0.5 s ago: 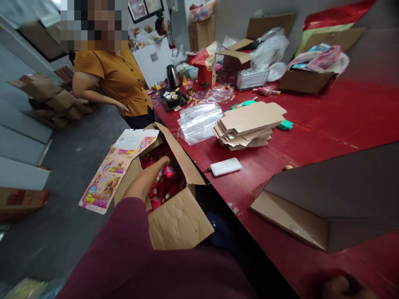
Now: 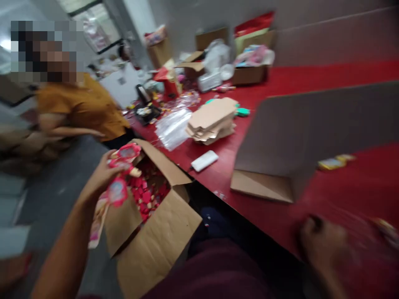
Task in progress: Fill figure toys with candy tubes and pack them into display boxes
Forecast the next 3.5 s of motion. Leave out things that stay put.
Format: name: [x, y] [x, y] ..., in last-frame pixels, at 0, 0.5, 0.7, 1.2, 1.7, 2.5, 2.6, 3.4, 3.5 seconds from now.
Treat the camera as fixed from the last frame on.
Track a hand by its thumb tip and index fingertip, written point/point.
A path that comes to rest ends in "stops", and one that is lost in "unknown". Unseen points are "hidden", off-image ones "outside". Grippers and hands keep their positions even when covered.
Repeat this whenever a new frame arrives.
red figure toy: [125, 155] [329, 222] [351, 212] [378, 190] [371, 206] [289, 224] [286, 229] [270, 241] [263, 224]
red figure toy: [117, 191] [310, 234] [348, 234] [338, 225] stops
red figure toy: [129, 152] [351, 202] [361, 194] [349, 186] [339, 180] stops
candy tube with yellow cap: hidden hidden hidden hidden outside [328, 244] [318, 248] [289, 255] [283, 240]
left hand: [126, 164]/[116, 153] [354, 226]/[334, 191] [378, 218]/[358, 187] [388, 199]/[390, 176] outside/[371, 206] [307, 248]/[296, 233] [300, 251]/[289, 236] [264, 245]/[269, 237] [269, 244]/[261, 231]

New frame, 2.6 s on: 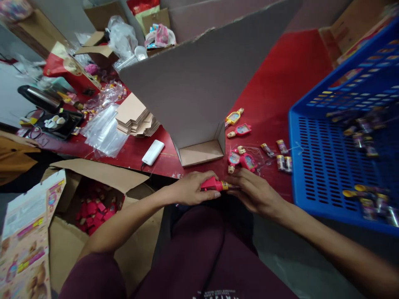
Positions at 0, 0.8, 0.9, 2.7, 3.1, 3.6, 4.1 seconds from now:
cardboard display box: [196, 100] [196, 100] [196, 100] [200, 105] [207, 106] hidden hidden
red figure toy: [212, 184] [211, 197] [204, 188] [214, 148] [189, 150] [179, 145] [169, 140]
candy tube with yellow cap: [229, 186] [223, 199] [218, 191] [200, 151] hidden hidden hidden
left hand: [222, 195]/[217, 187] [210, 202]/[212, 194] [211, 200]/[206, 193] [209, 178]/[205, 163] [216, 180]/[209, 164] unknown
right hand: [231, 190]/[223, 182] [220, 192]/[223, 206] [219, 197]/[218, 196] [210, 153]/[217, 153] [187, 153]/[188, 149] unknown

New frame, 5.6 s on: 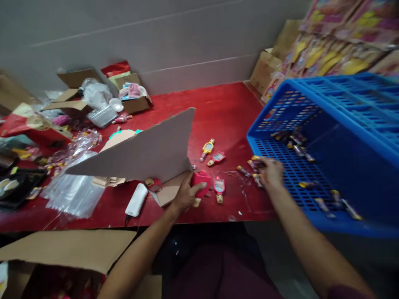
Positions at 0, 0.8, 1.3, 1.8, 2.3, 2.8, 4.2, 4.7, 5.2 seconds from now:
cardboard display box: [156, 154] [156, 154] [156, 154] [156, 154] [156, 154] [156, 154] [165, 154] [155, 150] [155, 150]
red figure toy: [200, 184] [207, 225] [206, 234] [199, 234] [196, 232] [187, 194] [160, 189] stops
candy tube with yellow cap: hidden [228, 216] [227, 230] [214, 234] [213, 234] [177, 214] hidden hidden hidden
left hand: [207, 182]/[204, 173] [224, 234]/[218, 220] [218, 243]/[217, 230] [211, 248]/[204, 235] [196, 248]/[189, 228] [173, 222]/[160, 204] [192, 218]/[184, 201] [213, 190]/[203, 177] [218, 189]/[216, 175]

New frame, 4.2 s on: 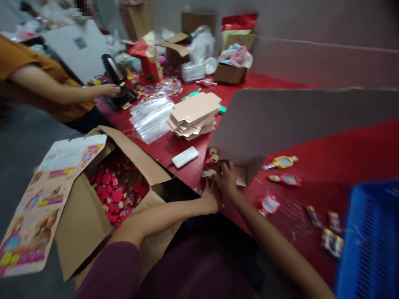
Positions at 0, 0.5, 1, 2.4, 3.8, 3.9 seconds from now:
cardboard display box: [262, 133] [267, 121] stops
red figure toy: [269, 205] [269, 205] [277, 199] [237, 227] [228, 227] [225, 236]
candy tube with yellow cap: hidden hidden hidden [263, 239] [241, 235] hidden
left hand: [222, 204]/[221, 186] [267, 200]/[261, 182] [274, 204]/[280, 190] [249, 246]/[247, 238] [225, 224]/[238, 216] [226, 225]/[239, 220]
right hand: [213, 166]/[210, 165] outside/[385, 200] unknown

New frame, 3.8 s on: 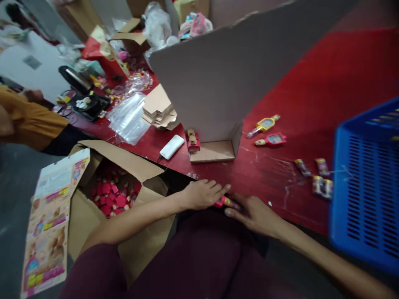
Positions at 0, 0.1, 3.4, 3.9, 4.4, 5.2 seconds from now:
red figure toy: [220, 201] [219, 209] [194, 152] stops
candy tube with yellow cap: hidden hidden hidden hidden [296, 150] [236, 193]
candy tube with yellow cap: hidden hidden hidden hidden [286, 168] [264, 197]
right hand: [225, 205]/[225, 203] [221, 205]/[218, 200] outside outside [286, 147]/[274, 148] [231, 197]/[229, 182]

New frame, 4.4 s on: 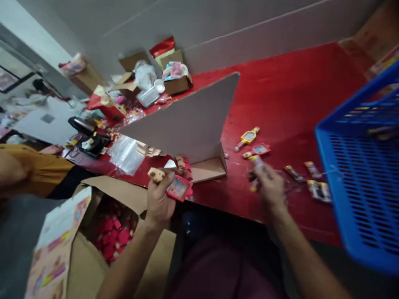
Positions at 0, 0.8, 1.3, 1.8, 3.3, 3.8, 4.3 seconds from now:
cardboard display box: [193, 133] [193, 133] [193, 133] [193, 133] [193, 133] [193, 133] [183, 129]
red figure toy: hidden [183, 208] [181, 209] [180, 210] [183, 209] [213, 179] [195, 170]
candy tube with yellow cap: [257, 164] [209, 219] [209, 218] [206, 218] [204, 219] [200, 188] hidden
candy tube with yellow cap: [255, 182] [238, 217] [222, 250] [222, 253] hidden hidden hidden
right hand: [248, 164]/[242, 165] [208, 224]/[200, 209] [208, 207]/[200, 228] [205, 209]/[200, 230] [204, 226]/[203, 224] [206, 186]/[212, 181] [189, 172]/[191, 168]

